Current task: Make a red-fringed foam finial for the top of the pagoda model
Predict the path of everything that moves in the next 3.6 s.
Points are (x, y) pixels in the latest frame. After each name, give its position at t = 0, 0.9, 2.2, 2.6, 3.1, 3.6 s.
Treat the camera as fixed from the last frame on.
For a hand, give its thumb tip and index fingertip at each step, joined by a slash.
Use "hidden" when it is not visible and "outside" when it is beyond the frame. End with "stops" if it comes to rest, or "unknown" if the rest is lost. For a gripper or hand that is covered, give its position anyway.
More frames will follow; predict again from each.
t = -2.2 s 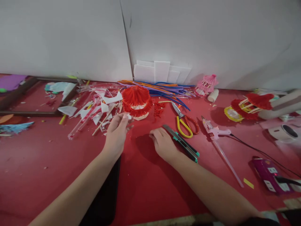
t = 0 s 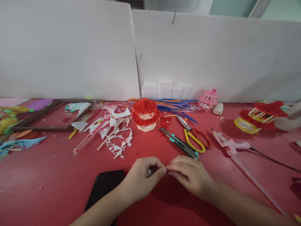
small white foam piece: (149, 171) hidden (159, 153) (165, 160) (167, 164) (167, 163)
short red pipe cleaner piece: hidden (173, 197) (168, 159) (169, 159) (169, 164) (170, 165)
left hand: (168, 169)/(166, 177) (174, 199)/(167, 205) (162, 153)/(160, 154) (165, 154)/(169, 154) (171, 165)/(171, 158) (170, 166)/(169, 158)
right hand: (171, 172)/(165, 172) (175, 201)/(178, 199) (175, 161)/(175, 162) (173, 162)/(172, 163) (172, 165)/(171, 167) (171, 166)/(172, 168)

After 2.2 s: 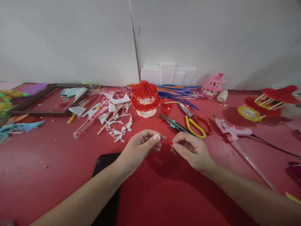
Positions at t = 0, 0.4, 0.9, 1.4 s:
small white foam piece: (158, 137) (164, 143) (166, 147) (166, 146)
left hand: (161, 136)/(159, 138) (164, 137)/(168, 138) (170, 148)/(169, 142) (169, 149)/(168, 143)
right hand: (174, 145)/(174, 146) (172, 145)/(171, 146) (171, 148)/(170, 150) (170, 149)/(170, 152)

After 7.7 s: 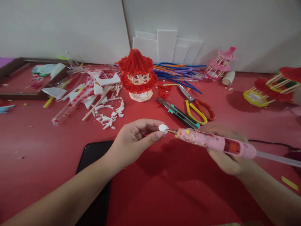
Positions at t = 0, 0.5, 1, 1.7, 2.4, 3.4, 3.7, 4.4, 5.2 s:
small white foam piece: (163, 128) (163, 127) (157, 121) (157, 122) (162, 129) (170, 141) stops
pink hot glue gun: hidden hidden (219, 137) (234, 131) stops
left hand: (165, 134)/(166, 129) (165, 132)/(164, 126) (159, 125)/(158, 121) (160, 128)/(156, 120) (165, 135)/(161, 128) (174, 144)/(171, 140) (173, 141)/(170, 140) (173, 145)/(169, 141) (172, 143)/(169, 138)

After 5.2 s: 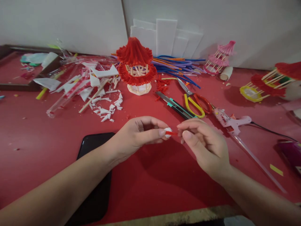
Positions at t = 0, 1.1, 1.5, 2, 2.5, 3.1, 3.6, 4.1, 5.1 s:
small white foam piece: (168, 132) (173, 137) (173, 137) (174, 134) (174, 135) (174, 135) (173, 134) (173, 134) (157, 116)
green and black utility knife: (177, 107) (177, 107) (177, 107) (177, 107) (177, 107) (177, 107) (177, 107) (177, 107) (191, 93)
short red pipe cleaner piece: (171, 133) (173, 142) (173, 141) (174, 139) (175, 141) (174, 141) (173, 136) (173, 136) (157, 115)
left hand: (170, 133)/(168, 129) (172, 141)/(174, 134) (171, 141)/(174, 132) (170, 140)/(166, 129) (171, 142)/(165, 134) (170, 141)/(167, 132) (170, 132)/(173, 129) (169, 133)/(171, 131) (154, 113)/(150, 114)
right hand: (182, 133)/(178, 130) (177, 137)/(180, 144) (177, 138)/(178, 141) (180, 134)/(178, 139) (176, 143)/(180, 137) (177, 144)/(181, 136) (178, 137)/(180, 136) (179, 138)/(180, 137) (199, 106)/(198, 96)

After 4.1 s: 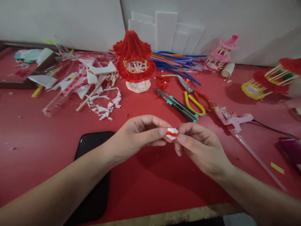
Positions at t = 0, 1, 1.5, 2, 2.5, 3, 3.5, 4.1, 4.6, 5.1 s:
small white foam piece: (172, 133) (156, 114) (154, 113) (154, 114) (154, 113) (153, 112) (162, 119) (170, 128) (170, 131) (171, 129)
green and black utility knife: (178, 105) (191, 90) (198, 79) (200, 83) stops
short red pipe cleaner piece: (172, 134) (156, 113) (154, 112) (154, 114) (154, 113) (153, 112) (162, 122) hidden hidden hidden
short red pipe cleaner piece: hidden hidden hidden hidden hidden hidden (179, 122) (173, 131) (173, 135) (175, 133)
pile of red pipe cleaner clippings: (161, 83) (161, 83) (161, 83) (158, 86) (154, 101) (163, 108) stops
left hand: (169, 131)/(170, 130) (153, 111)/(149, 112) (152, 111)/(147, 112) (152, 111)/(147, 112) (151, 112)/(146, 111) (151, 110)/(146, 110) (162, 121)/(157, 119) (173, 133)/(171, 128) (175, 135)/(172, 131) (172, 134)/(171, 127)
right hand: (179, 137)/(179, 135) (199, 104)/(199, 94) (194, 83)/(188, 78) (151, 80)/(148, 74) (157, 108)/(152, 98) (205, 113)/(200, 106) (181, 121)/(180, 124) (180, 133)/(176, 132) (182, 135)/(174, 137) (182, 134)/(180, 135)

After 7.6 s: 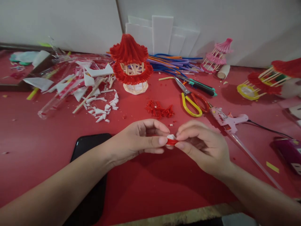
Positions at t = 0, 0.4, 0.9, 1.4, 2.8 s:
small white foam piece: (171, 139) (171, 140) (171, 141) (168, 142) (173, 164)
short red pipe cleaner piece: (172, 144) (172, 145) (172, 146) (171, 147) (172, 169)
short red pipe cleaner piece: (172, 141) (172, 142) (172, 144) (172, 145) (173, 166)
left hand: (170, 142)/(168, 135) (170, 144)/(167, 136) (169, 144)/(167, 137) (172, 146)/(173, 141) (172, 167)/(168, 156)
right hand: (176, 144)/(177, 142) (178, 144)/(180, 145) (179, 146)/(181, 147) (177, 146)/(176, 148) (176, 165)/(175, 164)

